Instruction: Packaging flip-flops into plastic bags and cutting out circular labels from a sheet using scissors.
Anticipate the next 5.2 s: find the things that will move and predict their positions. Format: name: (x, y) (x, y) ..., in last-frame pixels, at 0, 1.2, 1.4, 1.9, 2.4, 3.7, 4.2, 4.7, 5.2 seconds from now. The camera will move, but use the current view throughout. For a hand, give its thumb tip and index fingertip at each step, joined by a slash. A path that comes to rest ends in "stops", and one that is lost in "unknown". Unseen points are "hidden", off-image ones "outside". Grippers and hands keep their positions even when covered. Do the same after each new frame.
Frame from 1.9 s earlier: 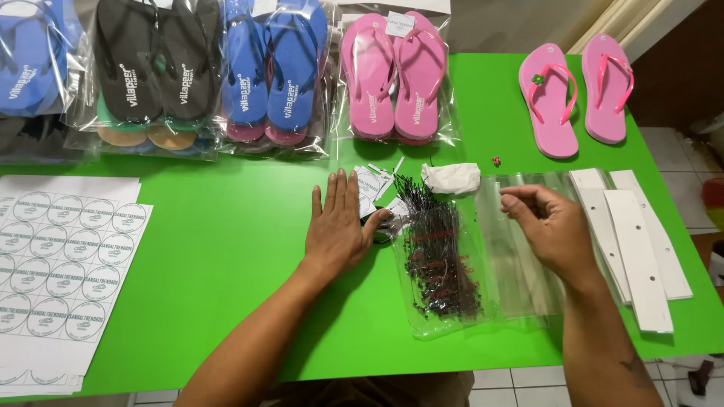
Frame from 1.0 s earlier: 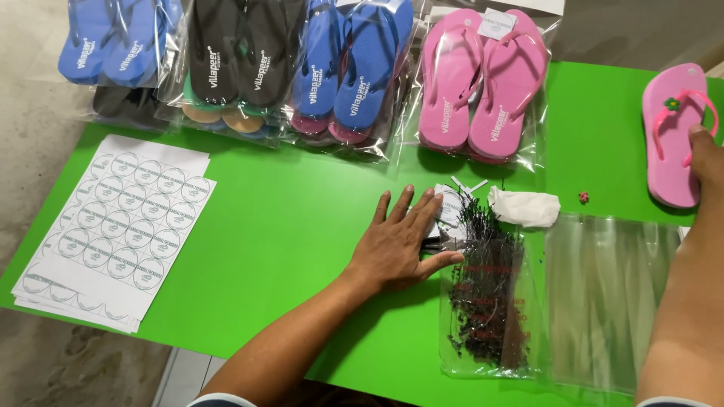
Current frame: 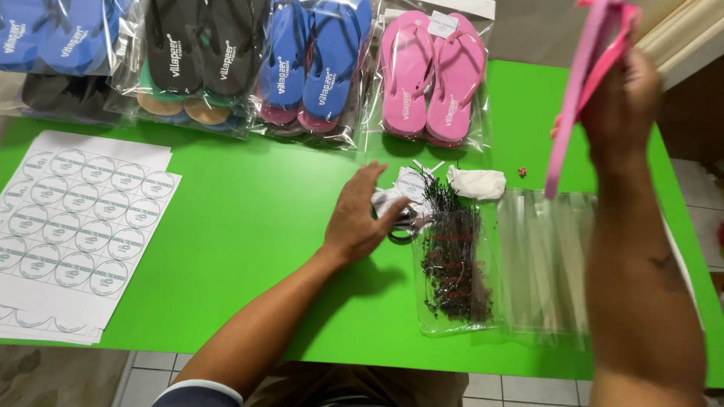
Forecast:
pink flip-flop with green flower: (577, 90) (282, 240) stops
pink flip-flop with pale pink flower: (613, 57) (325, 221) (332, 223) stops
left hand: (406, 202)/(387, 166) (261, 167)/(251, 158) (281, 189)/(270, 161) (312, 224)/(296, 171) (310, 218)/(291, 166) (464, 292)/(450, 246) (465, 293)/(452, 246) (416, 198)/(411, 193) (417, 202)/(410, 194)
right hand: (625, 30)/(583, 79) (308, 235)/(321, 236) (315, 224)/(312, 211) (324, 233)/(320, 209) (355, 216)/(341, 200) (428, 200)/(423, 196) (431, 190)/(431, 189) (445, 180)/(446, 184) (454, 176)/(451, 180)

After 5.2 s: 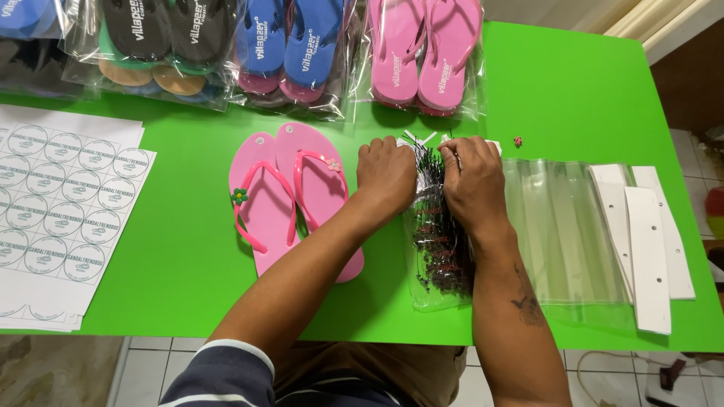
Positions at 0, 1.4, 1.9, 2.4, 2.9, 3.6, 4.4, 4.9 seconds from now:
thin black loop fastener: hidden hidden (335, 179) (329, 183) (308, 196) (312, 190) (318, 178) (317, 181)
left hand: (408, 176)/(401, 168) (289, 131)/(285, 133) (316, 173)/(317, 173) (262, 186)/(258, 189) (294, 203)/(290, 185) (287, 179)/(274, 177) (308, 184)/(312, 174) (308, 181)/(313, 175)
right hand: (447, 147)/(443, 151) (430, 147)/(453, 126) (340, 178)/(342, 165) (340, 188)/(338, 183) (323, 194)/(322, 197) (329, 194)/(332, 192) (326, 179)/(328, 180) (322, 183)/(324, 185)

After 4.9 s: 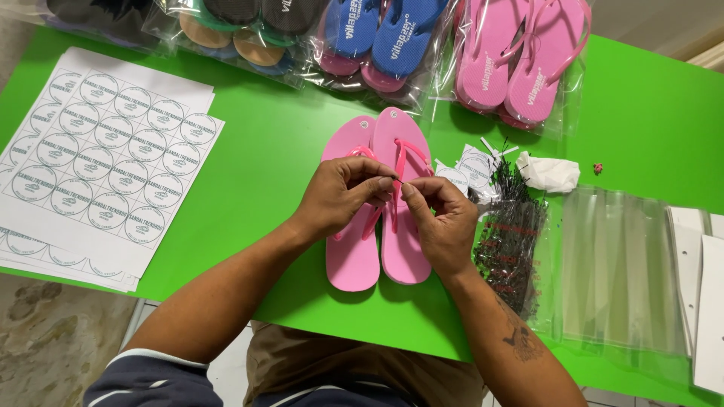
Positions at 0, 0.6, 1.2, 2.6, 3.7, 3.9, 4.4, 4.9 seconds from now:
pink flip-flop with green flower: (352, 208) (352, 208) (352, 208) (352, 208) (352, 208) (352, 208) (351, 206) (334, 190)
thin black loop fastener: (399, 181) (397, 182) (396, 182) (393, 186) (394, 187) (395, 188) (362, 188) (362, 188)
left hand: (389, 179)/(394, 173) (392, 180)/(395, 176) (391, 176)/(392, 174) (391, 179)/(390, 185) (394, 183)/(391, 185) (397, 184)/(392, 179) (348, 166)/(329, 166) (331, 151)/(312, 151)
right hand: (407, 184)/(407, 186) (403, 185)/(404, 186) (402, 185)/(402, 187) (399, 185)/(400, 185) (396, 188)/(397, 192) (394, 189)/(400, 188) (435, 182)/(448, 154) (426, 185)/(432, 164)

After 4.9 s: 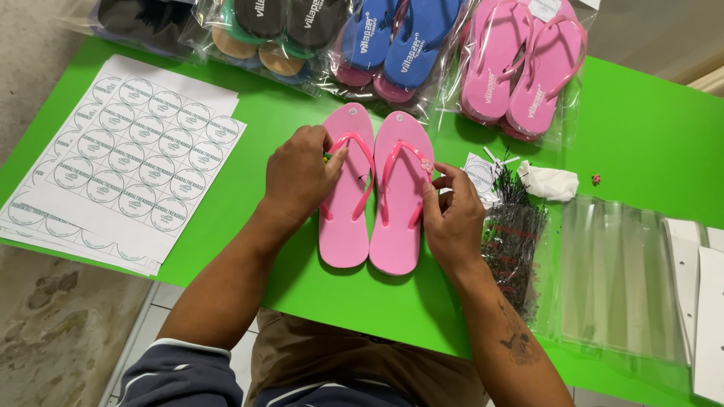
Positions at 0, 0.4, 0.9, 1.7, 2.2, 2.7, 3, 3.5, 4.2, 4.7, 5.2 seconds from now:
clear plastic bag with white header: (645, 298) (645, 298) (645, 298) (645, 298) (654, 304) (646, 291) (628, 315) (632, 337) (360, 239) (262, 206) (270, 198)
left hand: (344, 152)/(327, 152) (361, 179)/(363, 132) (362, 162)/(384, 131) (355, 158)/(379, 103) (381, 172)/(406, 137) (591, 304)/(537, 248) (647, 339)/(567, 263) (622, 400)/(626, 385) (237, 172)/(224, 157) (186, 137)/(150, 116) (386, 173)/(340, 108)
right hand: (431, 185)/(437, 166) (392, 199)/(398, 179) (391, 199)/(393, 180) (526, 258)/(536, 239) (571, 314)/(598, 307) (637, 336)/(630, 336) (621, 377)/(599, 361) (682, 372)/(636, 343) (489, 245)/(480, 253) (358, 187)/(358, 194) (413, 170)/(409, 169)

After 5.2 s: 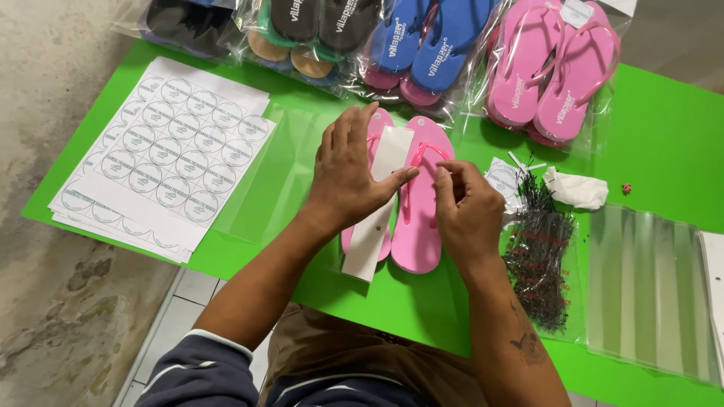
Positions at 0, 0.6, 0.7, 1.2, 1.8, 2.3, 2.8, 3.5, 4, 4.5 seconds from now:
pink flip-flop with green flower: (366, 188) (366, 188) (364, 189) (375, 170) (376, 184) (367, 178) (440, 131) (497, 90) (489, 93) (505, 110)
pink flip-flop with pale pink flower: (422, 194) (422, 194) (424, 196) (427, 198) (426, 191) (417, 188) (481, 155) (526, 153) (529, 169) (529, 177)
left hand: (415, 171)/(372, 107) (378, 104)/(347, 126) (375, 112)/(349, 125) (383, 92)/(377, 94) (381, 104)/(371, 112) (363, 93)/(358, 107) (350, 99)/(346, 97) (436, 158)/(432, 161) (429, 151)/(426, 158) (443, 171)/(433, 169)
right hand: (441, 168)/(437, 168) (426, 181)/(464, 163) (424, 185)/(467, 162) (428, 167)/(433, 155) (401, 193)/(428, 150) (388, 207)/(429, 153) (429, 175)/(507, 144) (611, 150)/(596, 143) (605, 147)/(603, 139) (608, 167)/(614, 159)

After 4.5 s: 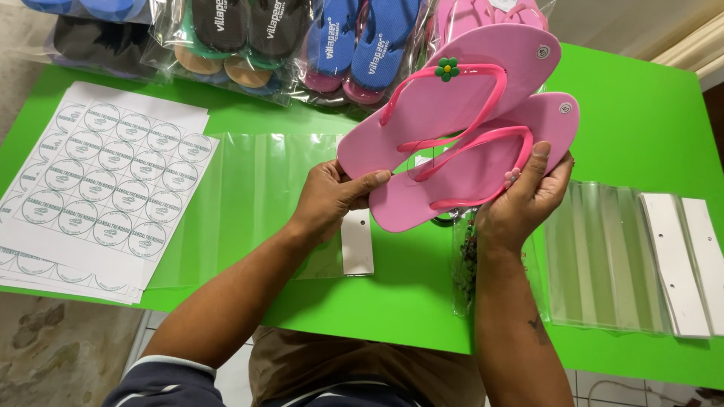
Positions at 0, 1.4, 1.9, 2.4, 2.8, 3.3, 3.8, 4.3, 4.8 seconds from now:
pink flip-flop with green flower: (445, 102) (454, 134) (454, 128) (448, 130) (452, 147) (456, 145) (465, 140) (526, 129) (456, 162)
pink flip-flop with pale pink flower: (477, 165) (471, 204) (467, 202) (459, 200) (452, 216) (450, 216) (445, 214) (494, 185) (456, 227)
left hand: (390, 172)/(382, 170) (398, 199)/(388, 198) (390, 178)/(396, 182) (391, 174)/(387, 177) (391, 185)/(389, 182) (388, 184)/(387, 180) (377, 154)/(382, 159) (373, 199)/(352, 164) (344, 201)/(347, 162)
right hand: (547, 148)/(552, 139) (539, 136)/(539, 165) (539, 138)/(539, 163) (533, 137)/(531, 155) (526, 146)/(516, 154) (540, 146)/(525, 150) (540, 148)/(525, 138) (592, 146)/(576, 153) (516, 160)/(502, 166)

